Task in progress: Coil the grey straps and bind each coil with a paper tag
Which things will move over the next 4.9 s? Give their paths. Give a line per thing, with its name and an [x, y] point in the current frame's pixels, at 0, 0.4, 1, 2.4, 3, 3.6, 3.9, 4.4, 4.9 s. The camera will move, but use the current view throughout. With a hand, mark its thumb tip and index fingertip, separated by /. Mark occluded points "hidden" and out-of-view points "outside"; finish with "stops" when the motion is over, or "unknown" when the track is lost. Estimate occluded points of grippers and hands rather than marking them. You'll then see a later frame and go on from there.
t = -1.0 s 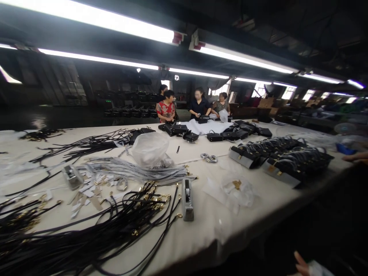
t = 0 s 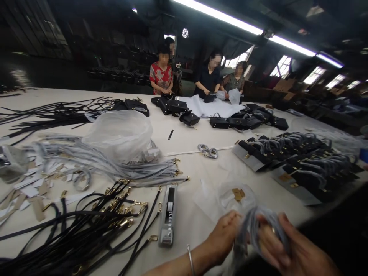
grey strap: [260, 230] [249, 185] [239, 211] [254, 207] [263, 252] [233, 249] [222, 241] [229, 226] [201, 227]
left hand: [241, 218]/[244, 227] [239, 206]/[245, 215] [234, 222]/[231, 215] [263, 226]/[245, 216] outside/[250, 256] outside/[228, 248] [223, 261]/[215, 232] [236, 246]/[227, 236] [201, 239]/[201, 239]
right hand: [278, 206]/[257, 211] [257, 176]/[248, 170] [238, 229]/[239, 222] [245, 186]/[249, 198] [250, 221]/[261, 237] [227, 225]/[229, 236] [217, 215]/[221, 229] [217, 201]/[214, 216] [211, 232]/[206, 231]

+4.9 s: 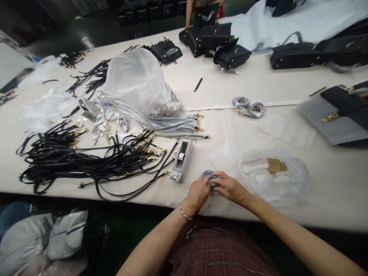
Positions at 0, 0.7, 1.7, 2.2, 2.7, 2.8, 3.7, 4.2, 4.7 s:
grey strap: [210, 179] [209, 182] [210, 183] [207, 178] [209, 177] [210, 177] [207, 170] [202, 171] [197, 171]
paper tag strip: hidden hidden hidden hidden [239, 151] [248, 149] [247, 148] [234, 145] [228, 146]
right hand: [217, 187]/[213, 184] [214, 188]/[216, 190] [218, 187]/[218, 188] [210, 182]/[212, 181] [248, 176]/[238, 168] [251, 159]/[248, 160] [248, 154]/[251, 150] [239, 148]/[238, 148] [224, 142]/[228, 144]

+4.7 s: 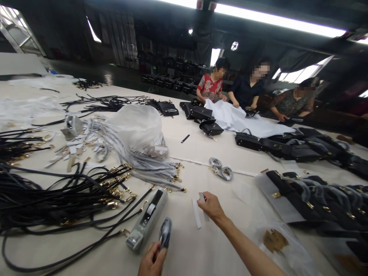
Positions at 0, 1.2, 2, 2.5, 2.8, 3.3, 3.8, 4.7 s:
grey strap: [166, 233] [165, 251] [174, 265] [174, 265] [173, 263] [172, 263] [171, 265] [170, 267]
paper tag strip: [203, 204] outside hidden hidden hidden hidden hidden hidden
left hand: [167, 243]/[168, 245] [162, 271]/outside outside outside outside outside outside [165, 274]/[172, 249]
right hand: [199, 199]/[203, 202] [167, 271]/[172, 255] outside/[175, 274] [177, 274]/outside outside outside outside outside

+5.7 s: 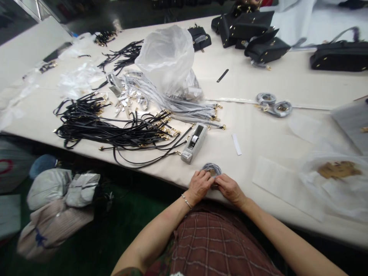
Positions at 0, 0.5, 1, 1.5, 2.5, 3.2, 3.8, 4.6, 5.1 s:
grey strap: [211, 172] [211, 171] [191, 163] [192, 168] [211, 174] [210, 172] [207, 170] stops
paper tag strip: hidden hidden [211, 174] [207, 173] [216, 189] [216, 187] [212, 182] hidden hidden
left hand: [213, 182]/[213, 181] [210, 178]/[211, 179] [189, 165]/[193, 165] [194, 175]/[195, 172] [210, 185]/[211, 167] [209, 175]/[209, 176] [207, 175]/[211, 176] [207, 175]/[211, 173] [210, 180]/[209, 172]
right hand: [218, 183]/[214, 186] [219, 181]/[216, 177] [213, 179]/[214, 176] [209, 174]/[211, 178] [213, 177]/[212, 181] [212, 176]/[211, 179] [214, 187]/[211, 181] [212, 174]/[208, 172] [212, 176]/[209, 177]

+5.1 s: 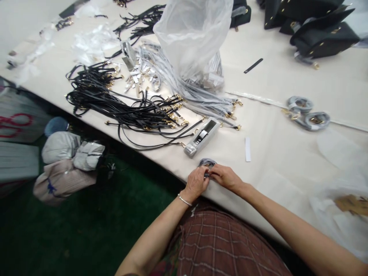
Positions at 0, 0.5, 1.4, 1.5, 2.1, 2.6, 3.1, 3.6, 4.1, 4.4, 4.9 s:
grey strap: [207, 166] [193, 201] [157, 192] [158, 188] [157, 157] [177, 155] [185, 154] [185, 153] [184, 155] [181, 160] [192, 161]
paper tag strip: hidden [198, 200] [160, 191] [160, 186] [155, 158] [175, 159] [185, 160] [184, 161] [183, 161] [181, 161] hidden
left hand: [208, 179]/[209, 171] [202, 207]/[194, 198] [159, 194]/[160, 193] [157, 192]/[159, 190] [153, 159]/[155, 159] [175, 159]/[173, 158] [184, 160]/[182, 158] [182, 163]/[183, 162] [180, 163]/[179, 159] [174, 163]/[180, 162] [190, 173]/[192, 166]
right hand: [211, 176]/[208, 177] [195, 199]/[198, 198] [160, 196]/[159, 203] [159, 194]/[155, 200] [183, 147]/[202, 141] [208, 152]/[210, 154] [206, 167]/[208, 171] [181, 160]/[184, 169] [182, 163]/[188, 169] [182, 160]/[190, 167] [204, 139]/[219, 124]

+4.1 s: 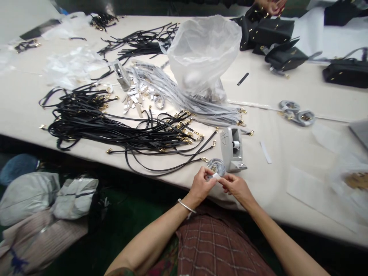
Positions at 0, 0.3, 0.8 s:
grey strap: [216, 169] [217, 177] [218, 174]
left hand: [216, 179]/[213, 175] [218, 181]/[217, 179] [220, 187]/[221, 179]
right hand: [217, 179]/[223, 184] [217, 176]/[224, 181] [227, 149]/[238, 133]

